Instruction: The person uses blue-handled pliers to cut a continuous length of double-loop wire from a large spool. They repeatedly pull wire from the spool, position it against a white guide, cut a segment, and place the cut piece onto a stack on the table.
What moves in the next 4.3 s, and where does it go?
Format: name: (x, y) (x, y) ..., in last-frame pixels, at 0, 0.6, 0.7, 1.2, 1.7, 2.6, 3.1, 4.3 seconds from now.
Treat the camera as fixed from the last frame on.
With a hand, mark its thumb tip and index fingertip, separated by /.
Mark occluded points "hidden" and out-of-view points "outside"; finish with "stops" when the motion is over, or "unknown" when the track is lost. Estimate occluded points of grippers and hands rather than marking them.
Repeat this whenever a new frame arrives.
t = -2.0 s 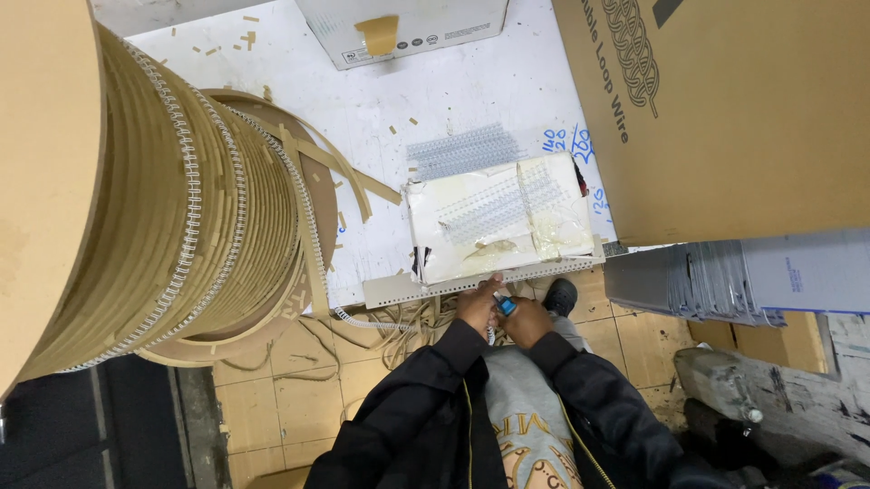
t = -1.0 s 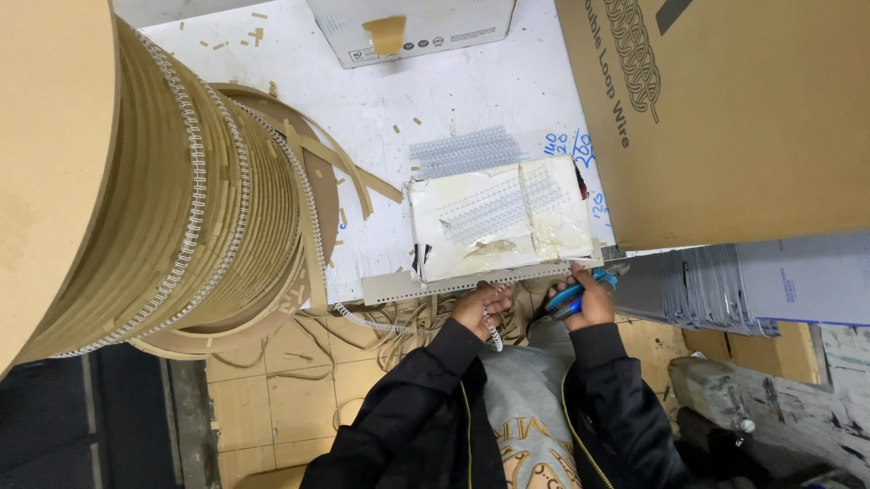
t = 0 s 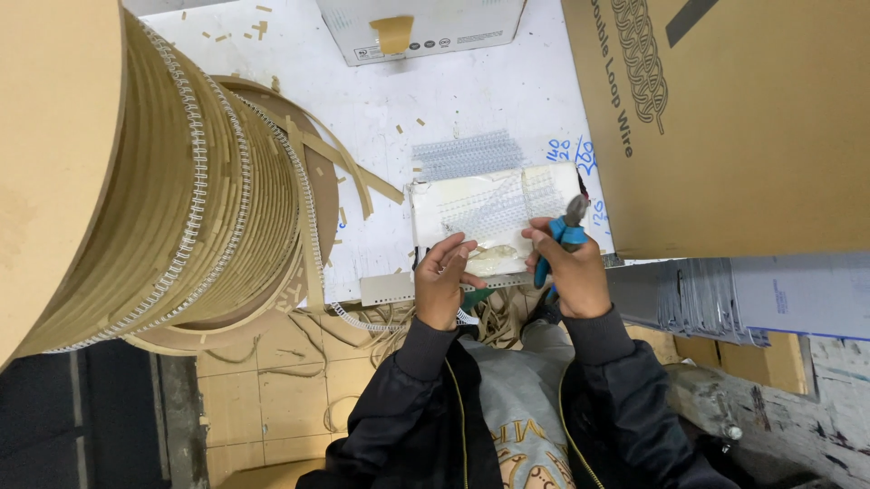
blue-handled cutting pliers: (565, 235) (486, 204) (490, 213) (503, 225) (505, 198) (521, 256) (575, 240) (609, 282)
continuous white double-loop wire strand: (462, 315) (458, 312) (459, 312) (418, 318) (413, 321) (403, 322) (408, 318) (501, 297)
bunch of cut white wire pieces: (498, 206) (482, 199) (482, 199) (489, 197) (488, 206) (504, 200) stops
left hand: (461, 252)/(461, 235) (463, 251)/(457, 227) (461, 250)/(455, 227) (461, 251)/(455, 228) (463, 252)/(445, 222) (466, 251)/(469, 241) (464, 255)/(473, 243) (508, 313)/(499, 322)
right hand: (538, 231)/(533, 221) (513, 194)/(501, 195) (521, 204)/(503, 201) (531, 224)/(515, 212) (509, 217)/(506, 218) (545, 261)/(523, 242) (557, 236)/(551, 240) (588, 262)/(593, 269)

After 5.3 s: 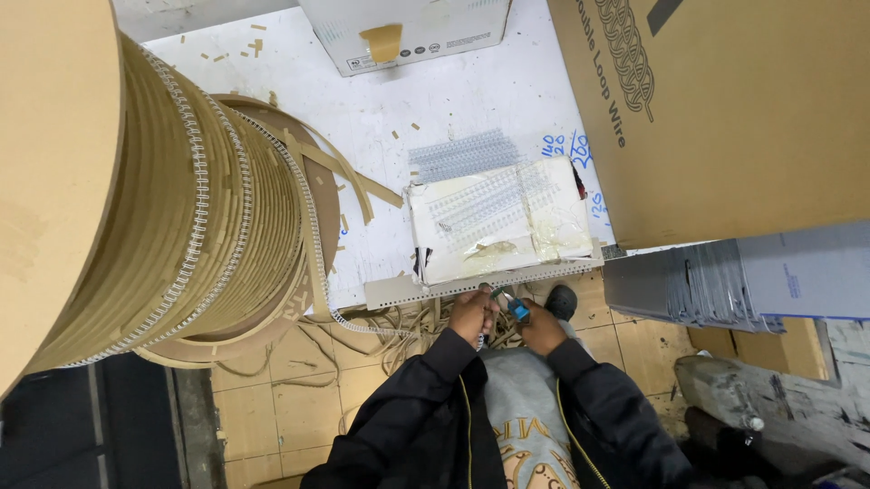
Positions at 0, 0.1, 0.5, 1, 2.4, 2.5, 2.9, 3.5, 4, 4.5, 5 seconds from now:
blue-handled cutting pliers: (515, 307) (510, 303) (507, 303) (545, 303) (604, 249) (592, 239) (632, 277) (613, 281) (569, 315) (609, 285) (604, 288)
continuous white double-loop wire strand: (483, 323) (483, 323) (483, 324) (494, 321) (462, 289) (466, 325) (455, 293) (457, 298) (509, 321) (512, 306) (494, 311)
cut white double-loop wire segment: hidden hidden hidden (547, 272) (525, 261) (511, 242) hidden hidden hidden hidden hidden
left hand: (485, 290)/(494, 296) (488, 294)/(497, 296) (489, 287)/(505, 305) (501, 284)/(502, 293) (479, 270)/(487, 262) (466, 265)/(471, 251) (440, 296)/(452, 302) (447, 299)/(456, 303) (505, 291)/(522, 325) (522, 327)/(515, 336) (494, 317)/(489, 327)
right hand: (513, 322)/(511, 309) (510, 314)/(506, 303) (508, 315)/(503, 307) (527, 308)/(536, 315) (585, 235)/(578, 236) (572, 229)/(561, 224) (608, 276)/(609, 271) (590, 266)/(599, 271) (541, 318)/(544, 313) (585, 270)/(589, 275) (584, 272)/(592, 277)

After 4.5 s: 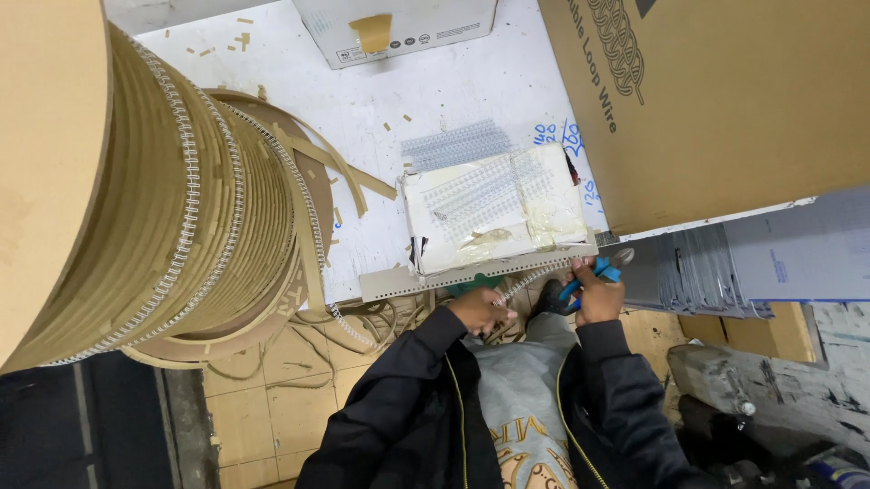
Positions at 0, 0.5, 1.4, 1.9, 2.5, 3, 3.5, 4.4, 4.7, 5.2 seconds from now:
blue-handled cutting pliers: (598, 272) (593, 275) (529, 301) (499, 302) (500, 300) (576, 276) (585, 269) (516, 292) (582, 285) (586, 287)
continuous white double-loop wire strand: (503, 295) (485, 299) (478, 310) (476, 312) (481, 316) (481, 303) (458, 289) (488, 310) (499, 300) (448, 312)
left hand: (514, 315)/(507, 325) (485, 305)/(480, 316) (477, 284)/(481, 302) (476, 285)/(485, 292) (491, 276)/(498, 283) (486, 275)/(492, 276) (472, 285)/(476, 277) (498, 269)/(506, 304) (495, 313)/(486, 320) (417, 331)/(401, 321)
right hand: (574, 258)/(579, 263) (573, 259)/(582, 264) (512, 299)/(516, 305) (494, 311)/(494, 306) (492, 306)/(498, 313) (563, 254)/(558, 266) (562, 255)/(562, 260) (487, 301)/(493, 302) (558, 270)/(566, 273) (561, 274)/(568, 276)

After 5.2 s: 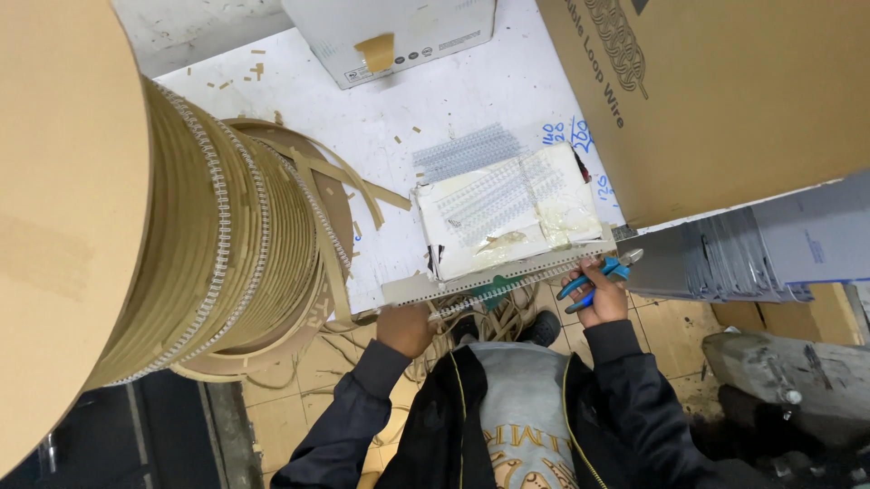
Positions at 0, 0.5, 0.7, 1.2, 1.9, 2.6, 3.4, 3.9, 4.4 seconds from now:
blue-handled cutting pliers: (606, 269) (611, 269) (610, 266) (553, 297) (603, 271) (514, 298) (597, 267) (603, 266) (625, 265)
continuous white double-loop wire strand: (469, 303) (489, 292) (494, 285) (485, 276) (486, 278) (482, 282) (401, 325) stops
left hand: (440, 323)/(424, 315) (500, 296)/(495, 300) (498, 294)/(500, 305) (501, 283)/(497, 302) (502, 285)/(490, 293) (496, 280)/(489, 293) (504, 274)/(517, 281) (510, 273)/(514, 274) (504, 290)/(508, 283)
right hand: (579, 258)/(587, 259) (589, 254)/(595, 257) (587, 252)/(594, 256) (535, 289)/(532, 306) (583, 258)/(587, 263) (511, 312)/(520, 291) (576, 255)/(575, 260) (589, 248)/(584, 258) (598, 251)/(601, 257)

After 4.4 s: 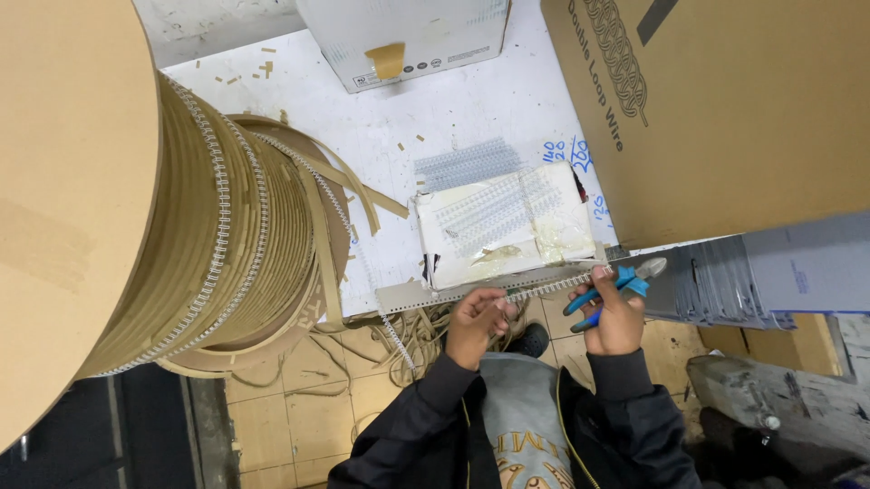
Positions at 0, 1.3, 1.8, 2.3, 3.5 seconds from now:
blue-handled cutting pliers: (621, 284) (563, 227) (564, 224) (567, 225) (522, 234)
bunch of cut white wire pieces: (498, 211) (482, 157) (483, 156) (490, 161) (464, 264)
left hand: (500, 302)/(504, 296) (459, 158)/(462, 146) (483, 179)/(466, 140) (475, 173)/(473, 155) (460, 259)/(474, 215)
right hand: (595, 269)/(598, 275) (544, 229)/(535, 222) (546, 225)/(535, 219) (549, 224)/(538, 220) (531, 239)/(540, 232)

